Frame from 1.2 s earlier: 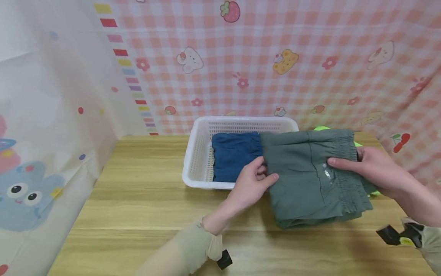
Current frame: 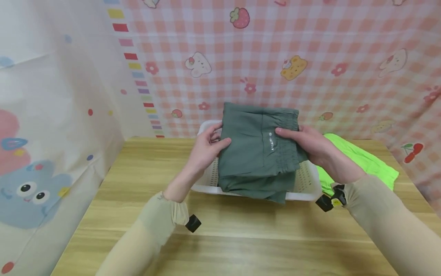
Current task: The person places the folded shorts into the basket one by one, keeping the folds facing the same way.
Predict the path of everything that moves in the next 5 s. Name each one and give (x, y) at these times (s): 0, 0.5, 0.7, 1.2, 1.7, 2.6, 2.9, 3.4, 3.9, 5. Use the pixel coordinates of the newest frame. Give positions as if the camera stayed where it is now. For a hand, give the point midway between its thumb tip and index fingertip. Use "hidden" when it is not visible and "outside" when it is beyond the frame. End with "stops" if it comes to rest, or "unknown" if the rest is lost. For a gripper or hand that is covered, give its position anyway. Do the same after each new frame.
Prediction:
dark green folded shorts: (260, 150) (259, 144) (259, 147) (254, 154) (252, 156) stops
left hand: (227, 131) (227, 131) (228, 132) (227, 140) (226, 143) (232, 154) (231, 156) (232, 157) (235, 147) (281, 160)
right hand: (271, 131) (270, 127) (269, 131) (267, 145) (265, 147) (264, 155) (262, 157) (262, 158) (271, 152) (342, 168)

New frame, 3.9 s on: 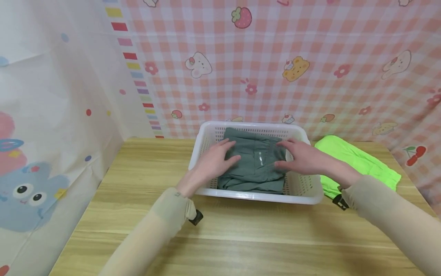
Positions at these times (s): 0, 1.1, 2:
left hand: (236, 148) (283, 163) (332, 194)
right hand: (272, 153) (343, 171) (353, 203)

